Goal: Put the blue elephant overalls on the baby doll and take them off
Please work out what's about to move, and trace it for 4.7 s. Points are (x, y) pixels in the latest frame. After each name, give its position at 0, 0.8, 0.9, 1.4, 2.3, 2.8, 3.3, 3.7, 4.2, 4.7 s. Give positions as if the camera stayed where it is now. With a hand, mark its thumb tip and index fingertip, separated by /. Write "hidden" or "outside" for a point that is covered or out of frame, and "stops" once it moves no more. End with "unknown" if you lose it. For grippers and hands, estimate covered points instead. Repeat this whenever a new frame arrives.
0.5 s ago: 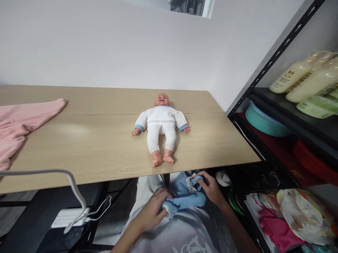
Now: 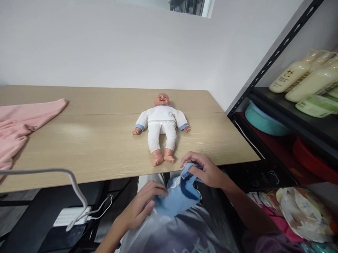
blue elephant overalls: (178, 196) (182, 150) (182, 143) (164, 144) (163, 141) (169, 137) (171, 134) (168, 140) (164, 149) (166, 159)
left hand: (156, 201)/(167, 195) (172, 135)/(174, 134) (169, 126)/(177, 130) (172, 93)/(177, 108) (163, 129)/(163, 125) (168, 115)/(173, 115) (159, 121)/(163, 126) (156, 132)/(158, 136) (150, 154)/(153, 158) (154, 156)/(153, 154)
right hand: (186, 168)/(183, 167) (203, 99)/(201, 108) (198, 100)/(197, 106) (182, 143)/(175, 133) (173, 144)/(165, 136) (179, 150)/(164, 133) (173, 123)/(166, 127) (178, 152)/(159, 141) (163, 155)/(155, 146) (158, 154)/(158, 157)

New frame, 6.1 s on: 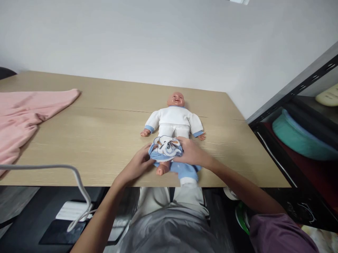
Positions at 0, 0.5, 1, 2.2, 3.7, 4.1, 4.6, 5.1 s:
blue elephant overalls: (174, 158) (174, 154) (178, 153) (183, 155) (181, 147) (185, 154) (187, 162) (183, 167)
left hand: (159, 157)/(162, 154) (155, 146)/(155, 141) (178, 141)/(175, 131) (173, 154)/(181, 152) (180, 149)/(188, 147) (186, 160)/(192, 158) (186, 158)/(188, 152) unknown
right hand: (171, 158)/(168, 148) (178, 151)/(175, 144) (185, 149)/(181, 139) (197, 144)/(189, 145) (191, 147)/(187, 143) (188, 160)/(192, 149) (191, 169)/(197, 155) (193, 175)/(195, 164)

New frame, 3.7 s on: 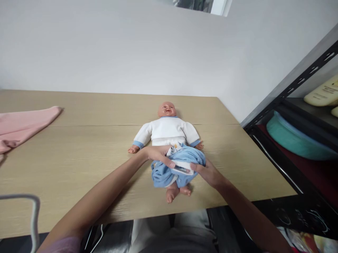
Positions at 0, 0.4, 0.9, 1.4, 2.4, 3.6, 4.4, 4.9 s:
blue elephant overalls: (177, 164) (182, 173) (185, 180) (182, 186) (183, 181) (175, 172) (176, 171) (175, 164)
left hand: (176, 170)/(184, 163) (184, 182)/(190, 176) (183, 175)/(186, 167) unknown
right hand: (188, 165)/(183, 158) (186, 180)/(189, 164) (190, 188)/(195, 170) (193, 194)/(194, 180) (200, 185)/(199, 177) (193, 166)/(194, 164) (185, 156)/(186, 150) (182, 148)/(187, 149)

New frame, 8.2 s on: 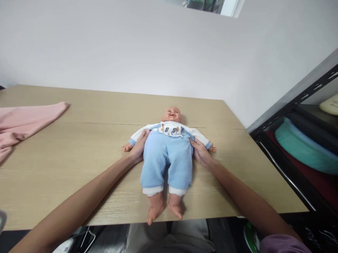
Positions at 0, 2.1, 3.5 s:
left hand: (151, 131)/(151, 135) (152, 133)/(157, 134) (153, 138)/(152, 137)
right hand: (189, 139)/(185, 136) (192, 142)/(190, 139) (147, 127)/(143, 124)

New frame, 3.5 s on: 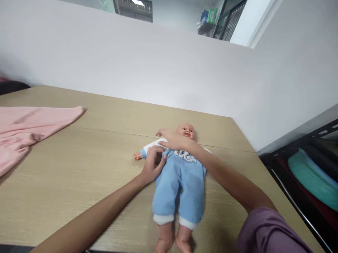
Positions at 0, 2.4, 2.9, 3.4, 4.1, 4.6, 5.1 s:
right hand: (160, 142)/(156, 138) (179, 141)/(180, 144) (180, 142)/(181, 144) (180, 142)/(181, 144) (192, 148)/(192, 148) (213, 169)/(213, 156) (208, 152)/(214, 143)

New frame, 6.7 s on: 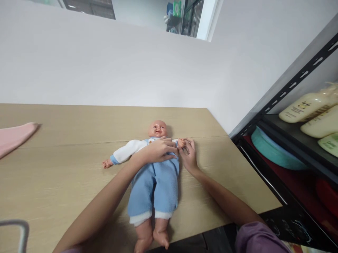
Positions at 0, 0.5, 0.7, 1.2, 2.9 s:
left hand: (176, 158)/(177, 157) (177, 154)/(178, 155) (177, 153)/(177, 154) (176, 147)/(175, 146) (162, 142)/(165, 138)

